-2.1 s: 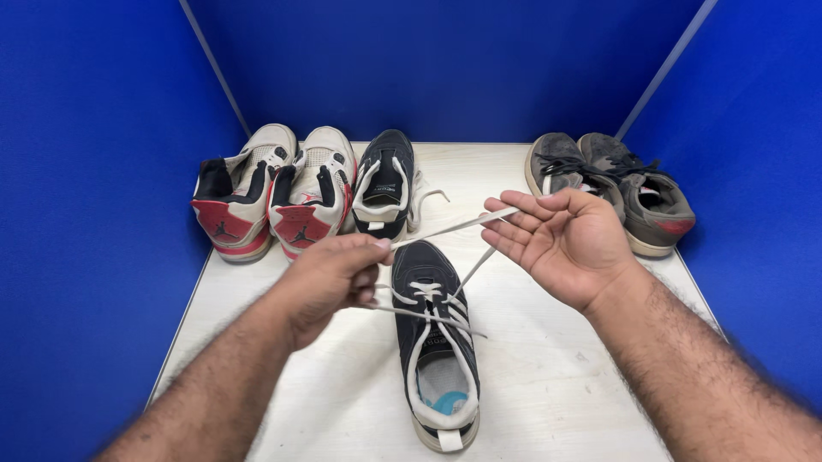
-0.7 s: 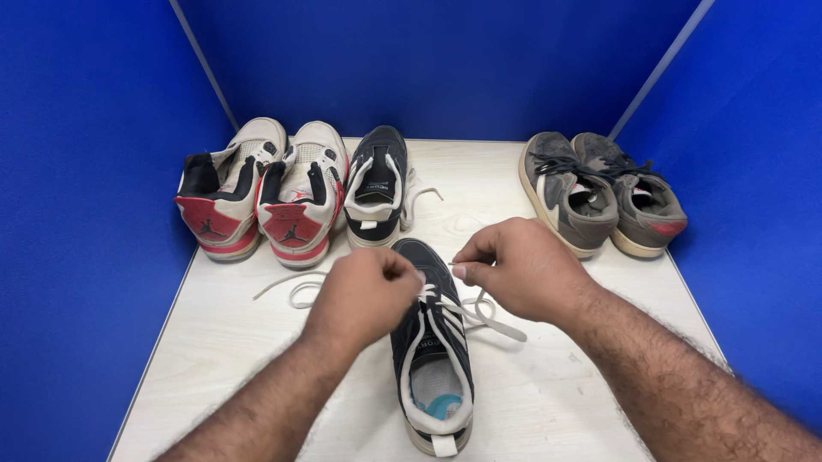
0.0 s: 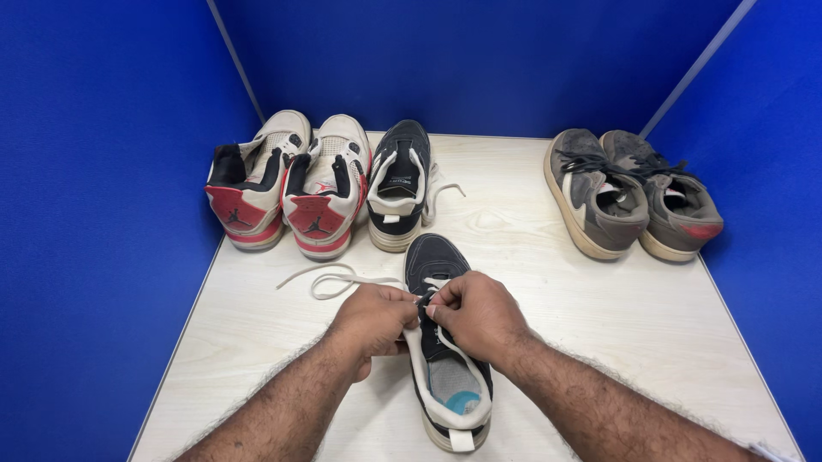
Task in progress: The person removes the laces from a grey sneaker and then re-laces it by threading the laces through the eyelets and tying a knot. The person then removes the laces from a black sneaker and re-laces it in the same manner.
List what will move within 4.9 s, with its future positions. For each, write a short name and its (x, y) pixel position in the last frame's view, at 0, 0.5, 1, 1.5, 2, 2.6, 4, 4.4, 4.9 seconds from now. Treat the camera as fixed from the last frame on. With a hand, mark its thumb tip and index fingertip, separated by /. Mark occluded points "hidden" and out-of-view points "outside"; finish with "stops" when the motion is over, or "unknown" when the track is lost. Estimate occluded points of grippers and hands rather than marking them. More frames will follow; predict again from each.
black sneaker with white stripes: (443, 344) (440, 341) (442, 345) (449, 340) (450, 338) (445, 319) (448, 330) (452, 339) (466, 336)
white shoelace: (433, 287) (434, 290) (438, 292) (443, 289) (443, 287) (439, 276) (440, 278) (464, 289) (473, 286)
left hand: (415, 312)/(420, 311) (270, 303)/(272, 289) (407, 324)/(400, 321) (233, 328)/(230, 329) (398, 268)/(398, 285) (400, 244)/(410, 274) (275, 123)/(286, 102) (454, 296)/(451, 298) (469, 307)/(468, 311)
right hand: (431, 312)/(440, 317) (443, 316)/(457, 291) (443, 322)/(469, 274) (460, 307)/(484, 270) (459, 296)/(468, 279) (461, 180)/(448, 202) (455, 282)/(478, 260) (482, 311)/(484, 315) (501, 309)/(493, 315)

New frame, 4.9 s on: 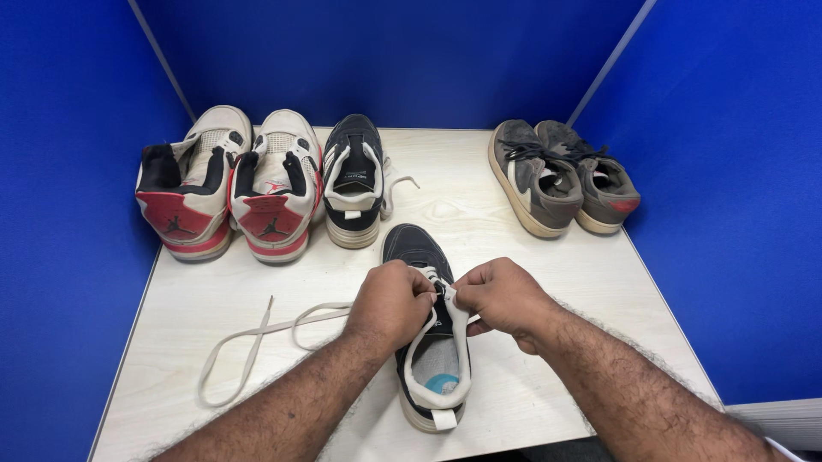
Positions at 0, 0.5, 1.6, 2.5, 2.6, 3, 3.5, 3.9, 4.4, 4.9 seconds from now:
left hand: (429, 299)/(428, 302) (430, 297)/(425, 296) (362, 307)/(355, 315) (420, 279)/(419, 227) (439, 273)/(435, 255) (390, 218)/(385, 253) (444, 305)/(417, 288) (400, 304)/(403, 302) (390, 309)/(397, 303) (360, 282)/(364, 289)
right hand: (460, 298)/(452, 304) (452, 295)/(448, 293) (540, 292)/(545, 295) (444, 245)/(433, 258) (458, 233)/(451, 247) (525, 237)/(538, 215) (468, 263)/(467, 262) (432, 305)/(436, 307) (425, 305)/(430, 307) (420, 311)/(427, 301)

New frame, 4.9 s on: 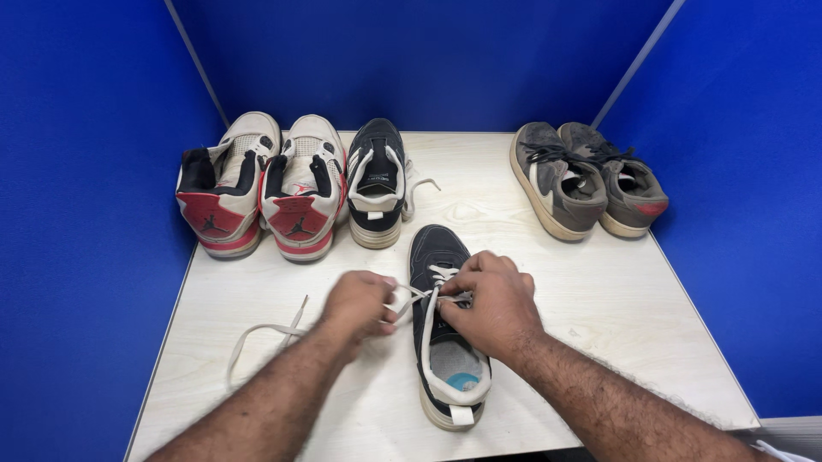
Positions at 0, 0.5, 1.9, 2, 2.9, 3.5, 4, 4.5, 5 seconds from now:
black sneaker with white stripes: (443, 326) (442, 326) (429, 334) (429, 334) (429, 334) (436, 331) (450, 334) stops
white shoelace: (439, 278) (442, 279) (419, 288) (420, 288) (417, 285) (430, 283) (432, 280) (437, 282) (431, 288)
left hand: (383, 280)/(387, 287) (374, 307)/(371, 290) (382, 174)/(394, 200) (404, 219)/(403, 254) (384, 235)/(370, 193) (422, 299)/(421, 296) (442, 317)/(436, 320) (441, 311)/(437, 312) (441, 328)/(409, 268)
right hand: (443, 308)/(450, 299) (444, 314)/(462, 290) (439, 211)/(416, 246) (438, 185)/(408, 233) (436, 196)/(406, 207) (453, 322)/(452, 319) (470, 305)/(457, 311) (463, 299)/(452, 302) (631, 264)/(634, 268)

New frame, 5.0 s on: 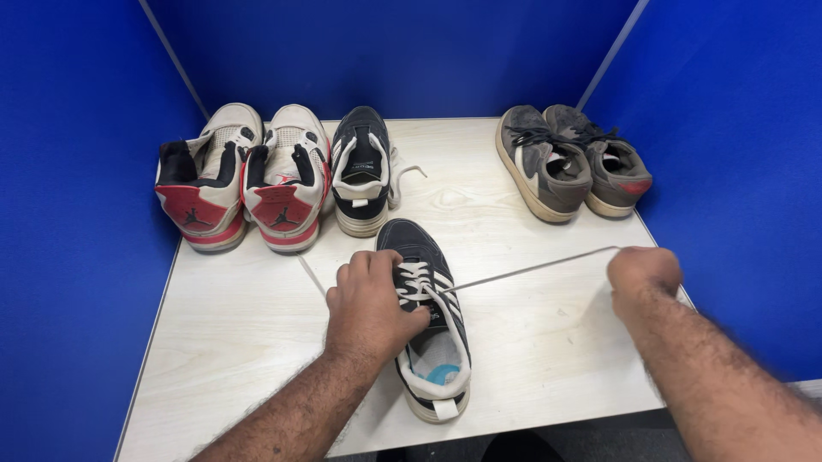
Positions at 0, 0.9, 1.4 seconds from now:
white shoelace: (416, 278) (435, 277) (429, 270)
left hand: (423, 317)/(390, 259) (413, 336)/(371, 264) (418, 277)/(401, 264)
right hand: (613, 247)/(615, 251) (591, 273)/(599, 278) (485, 251)/(470, 256)

